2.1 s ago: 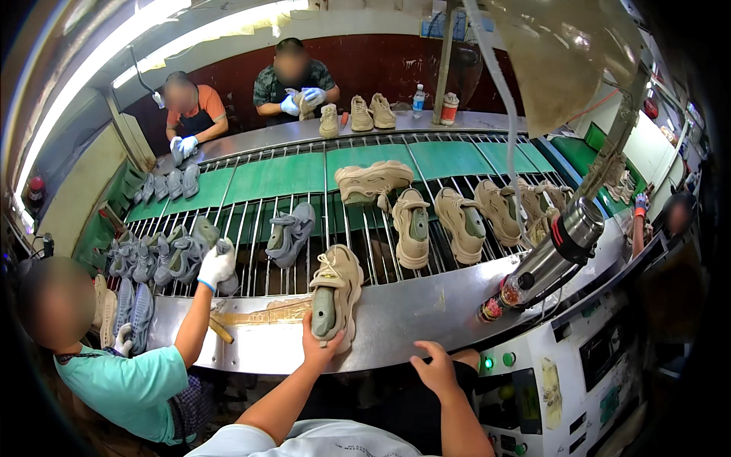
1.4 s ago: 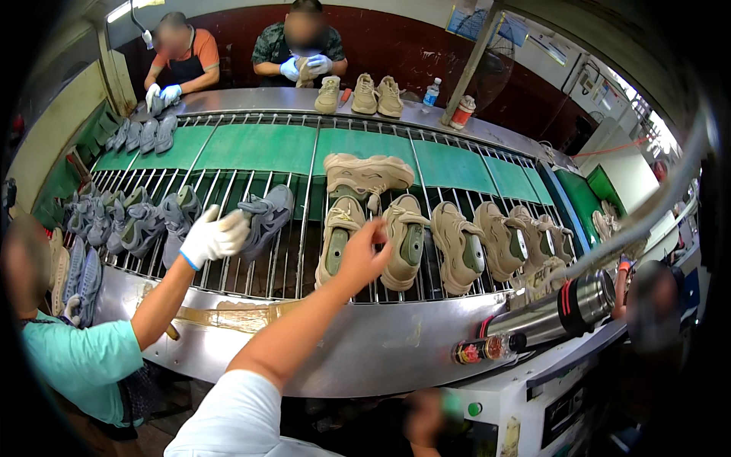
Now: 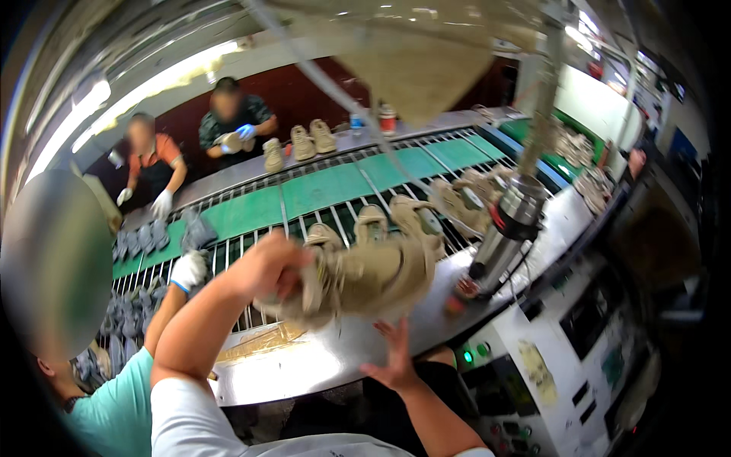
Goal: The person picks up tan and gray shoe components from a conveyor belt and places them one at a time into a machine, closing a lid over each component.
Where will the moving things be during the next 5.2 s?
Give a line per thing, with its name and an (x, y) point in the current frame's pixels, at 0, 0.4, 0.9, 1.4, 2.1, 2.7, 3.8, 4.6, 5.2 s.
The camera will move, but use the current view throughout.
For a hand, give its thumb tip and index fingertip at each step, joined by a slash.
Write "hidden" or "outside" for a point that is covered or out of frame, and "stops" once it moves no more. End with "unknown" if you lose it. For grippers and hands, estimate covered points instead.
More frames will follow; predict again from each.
tan sneaker: (354, 280) (436, 389) (608, 333) (602, 306) (599, 301) hidden hidden hidden hidden
tan sneaker: hidden (641, 386) (641, 386) (641, 386) (642, 385) (645, 385) (269, 350) (312, 261) (323, 260)
left hand: (304, 254)/(288, 286) (374, 369)/(359, 380) (365, 345)/(360, 350) (363, 351)/(357, 356) (461, 343)/(473, 348) (373, 361)/(381, 360) (271, 382)/(254, 371) (313, 272)/(297, 270) (235, 248)/(239, 253)
right hand: (364, 366)/(380, 328) (443, 393)/(457, 360) (624, 327)/(642, 316) (604, 291)/(624, 294) (616, 402)/(637, 393) unknown

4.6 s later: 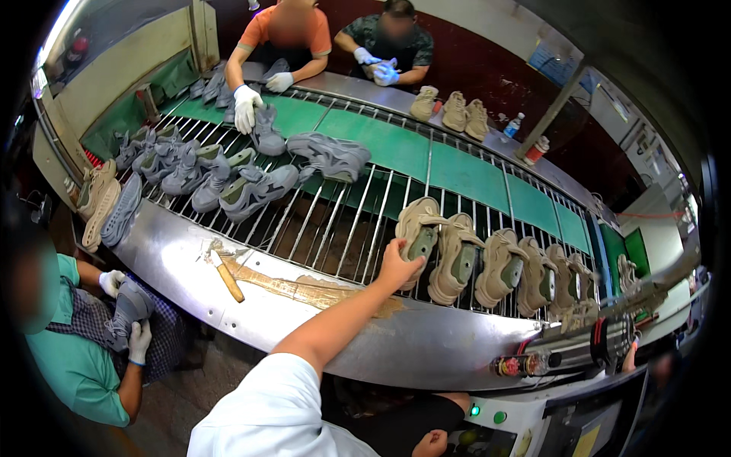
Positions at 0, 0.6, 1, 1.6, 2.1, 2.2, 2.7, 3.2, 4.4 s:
tan sneaker: (416, 239) (432, 246) stops
gray sneaker: (329, 155) (329, 155) (329, 148) (347, 276) outside outside hidden hidden hidden
left hand: (419, 256)/(402, 240) (338, 167)/(337, 173) (331, 154)/(333, 159) (318, 289)/(328, 281) outside/(443, 447) outside outside/(428, 453) outside/(428, 453) (429, 342)/(420, 342)
right hand: (430, 432)/(432, 431) (434, 432)/(436, 431) (434, 435)/(435, 435) (407, 412)/(423, 397) outside outside unknown

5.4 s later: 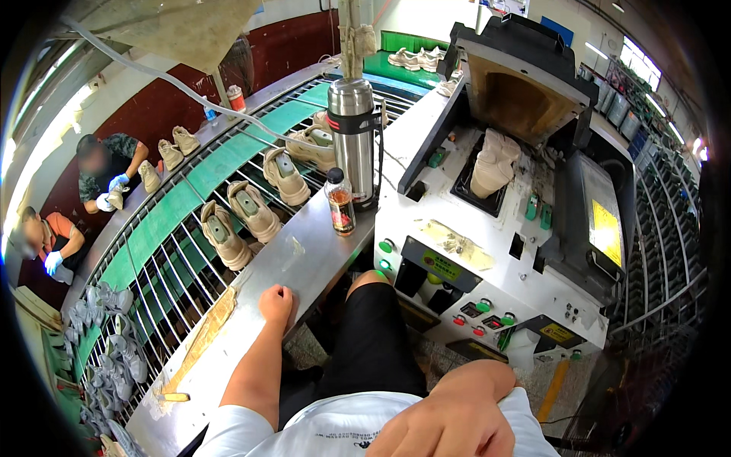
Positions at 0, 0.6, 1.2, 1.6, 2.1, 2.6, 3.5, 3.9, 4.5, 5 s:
left hand: (285, 288)/(282, 295) (283, 287)/(281, 293) (281, 289)/(279, 294) (282, 289)/(280, 296) (282, 289)/(280, 296) (281, 289)/(279, 295) (284, 289)/(281, 296) (286, 289)/(283, 296) (283, 291)/(282, 298) (208, 250)/(207, 257)
right hand: outside outside outside outside outside outside (406, 369)/(414, 305) (417, 372)/(422, 311) outside (389, 333)/(321, 288)

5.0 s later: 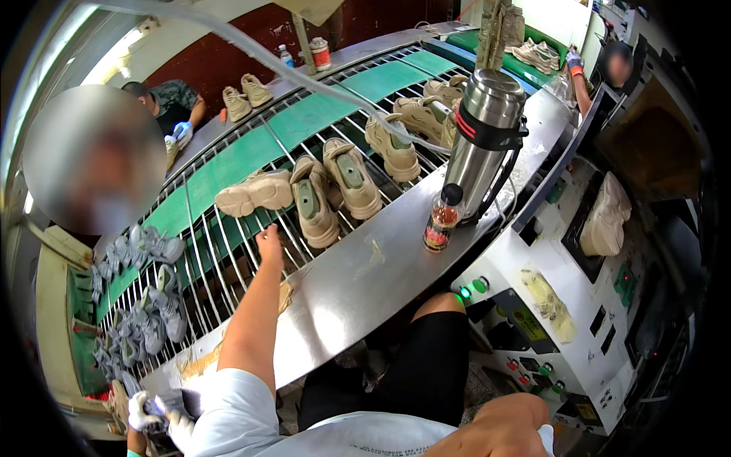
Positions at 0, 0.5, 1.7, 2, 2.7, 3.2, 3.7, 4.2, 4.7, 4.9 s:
tan sneaker: (605, 216) (605, 216) (605, 313) (435, 281) (295, 211) (302, 205) stops
tan sneaker: (255, 193) (272, 183) (349, 290) (322, 316) (358, 288) (436, 342) (644, 234) (623, 232) stops
left hand: (287, 216)/(285, 221) (272, 175)/(277, 180) (382, 285)/(380, 255) (337, 315)/(365, 265) (302, 201)/(287, 198) (322, 287)/(323, 288) (348, 313)/(347, 313) (353, 314)/(352, 312) (470, 292)/(483, 291) (412, 306)/(425, 303)

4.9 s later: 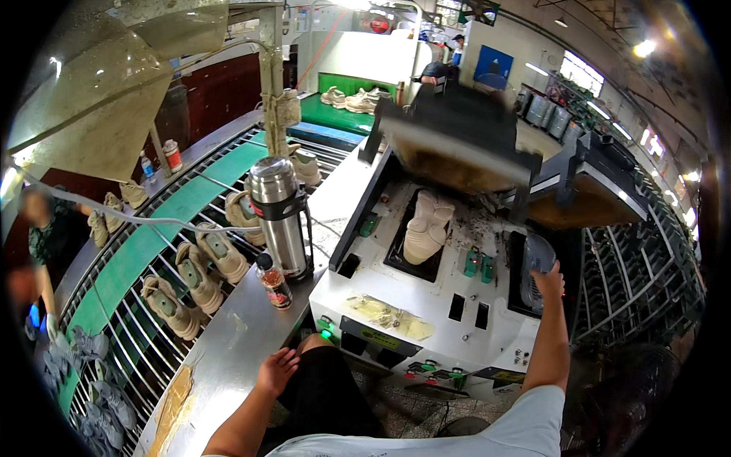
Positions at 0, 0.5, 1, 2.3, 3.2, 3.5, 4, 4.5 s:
gray sneaker: (538, 270) (576, 291) (428, 348) (152, 331) stops
gray sneaker: hidden hidden hidden hidden (122, 377) (150, 418) (412, 407) (565, 311)
left hand: (278, 356)/(290, 351) (259, 374)/(269, 368) (321, 385)/(340, 357) (184, 389)/(166, 380) (140, 386)/(122, 365) (144, 426)/(145, 404) (307, 374)/(317, 373) (344, 400)/(343, 412)
right hand: (535, 277)/(560, 263) (557, 297)/(580, 300) (464, 357)/(456, 340) (374, 402)/(374, 397) (390, 404)/(393, 400) (349, 392)/(350, 376) (446, 399)/(410, 355) (567, 315)/(591, 292)

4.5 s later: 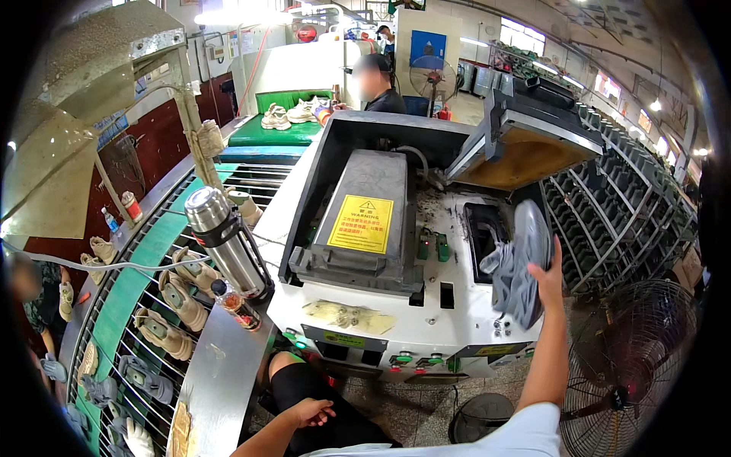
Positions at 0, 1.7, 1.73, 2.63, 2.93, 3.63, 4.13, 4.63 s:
tan sneaker: hidden hidden hidden (367, 218) (369, 218) (372, 199) (316, 306) (208, 406)
gray sneaker: (522, 264) (491, 242) (491, 242) hidden hidden hidden hidden hidden
left hand: (331, 403)/(334, 416) (356, 385)/(359, 382) (333, 384)/(335, 381) (211, 398)/(213, 404) (211, 398)/(214, 404) (211, 398)/(214, 403) (225, 379)/(221, 371) (195, 425)/(201, 405)
right hand: (529, 267)/(550, 237) (460, 394)/(456, 403) (434, 396)/(433, 404) (358, 380)/(358, 376) (351, 257)/(363, 233) (358, 246)/(393, 220) (322, 345)/(314, 314) (244, 395)/(239, 388)

